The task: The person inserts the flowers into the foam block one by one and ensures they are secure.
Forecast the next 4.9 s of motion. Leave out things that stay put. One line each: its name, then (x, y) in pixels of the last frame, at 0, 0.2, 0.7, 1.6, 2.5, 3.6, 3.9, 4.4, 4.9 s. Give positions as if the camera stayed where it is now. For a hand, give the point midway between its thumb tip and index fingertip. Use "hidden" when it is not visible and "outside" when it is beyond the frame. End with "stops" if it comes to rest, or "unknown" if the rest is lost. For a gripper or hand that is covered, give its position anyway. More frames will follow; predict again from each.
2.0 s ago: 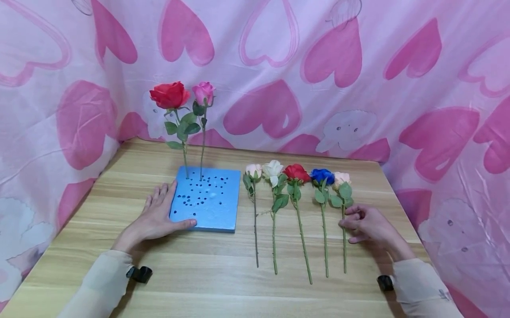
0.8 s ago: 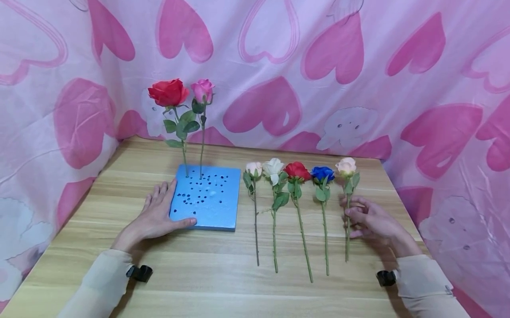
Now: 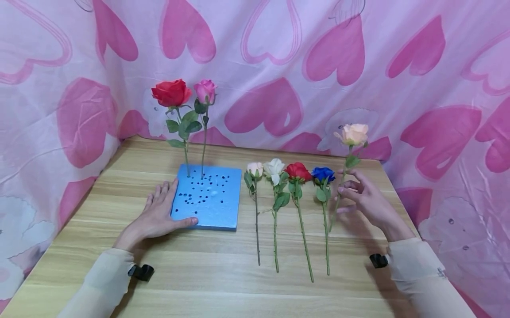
peach rose: (347, 165) (342, 157) (326, 138) (279, 120) (243, 117) (230, 124) stops
right hand: (340, 181) (333, 173) (315, 157) (268, 136) (234, 135) (225, 143) (224, 143) (225, 149) (225, 149)

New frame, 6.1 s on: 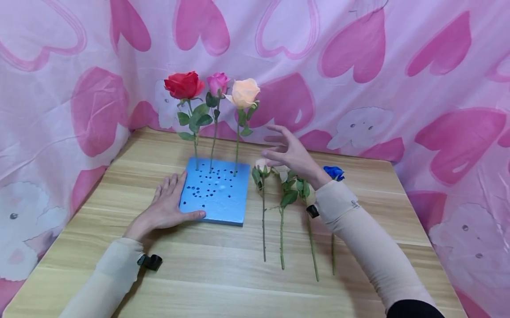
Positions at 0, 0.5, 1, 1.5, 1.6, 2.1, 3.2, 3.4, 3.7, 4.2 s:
blue rose: (333, 179) (333, 179) (333, 179) (333, 179) (333, 179) (333, 179) (333, 179) (333, 179) (334, 213) (334, 212)
right hand: (265, 138) (292, 139) (325, 143) (350, 150) (353, 153) (352, 172) (336, 207) (333, 211) (331, 216) (331, 218)

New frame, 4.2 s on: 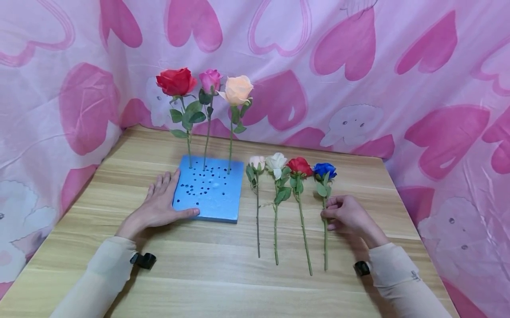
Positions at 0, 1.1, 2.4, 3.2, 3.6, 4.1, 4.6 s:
blue rose: (324, 201) (325, 194) (336, 166) (337, 133) (304, 117) (268, 110) (239, 109)
right hand: (324, 214) (326, 206) (331, 184) (321, 159) (289, 150) (256, 148) (228, 145)

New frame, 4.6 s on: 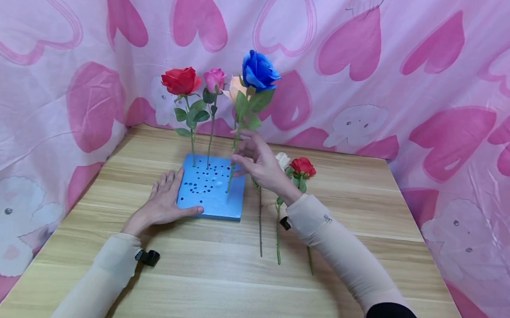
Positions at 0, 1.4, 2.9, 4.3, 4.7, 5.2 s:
blue rose: (243, 109) (196, 111) stops
right hand: (232, 144) (185, 143) (184, 151) (210, 150) (249, 147) (298, 147)

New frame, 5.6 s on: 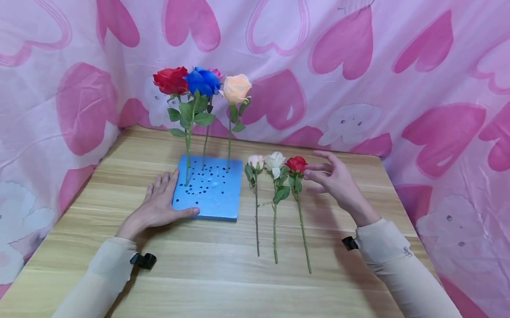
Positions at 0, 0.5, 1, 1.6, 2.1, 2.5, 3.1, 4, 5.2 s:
red rose: (298, 198) (298, 198) (298, 198) (298, 198) (298, 198) (301, 199) (313, 184) (312, 130) (221, 118)
right hand: (310, 163) (305, 194) (301, 203) (303, 205) (299, 207) (303, 209) (311, 193) (302, 155) (216, 144)

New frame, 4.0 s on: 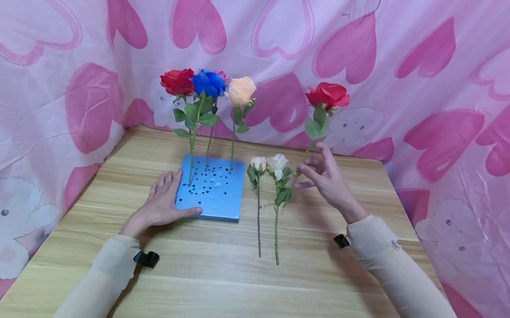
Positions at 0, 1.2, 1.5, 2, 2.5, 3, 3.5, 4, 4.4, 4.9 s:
red rose: (316, 133) (226, 119) (214, 118) (210, 120) stops
right hand: (304, 157) (221, 145) (211, 144) (205, 146) (204, 151) (202, 153) (204, 150) (208, 151) (216, 148) (234, 141)

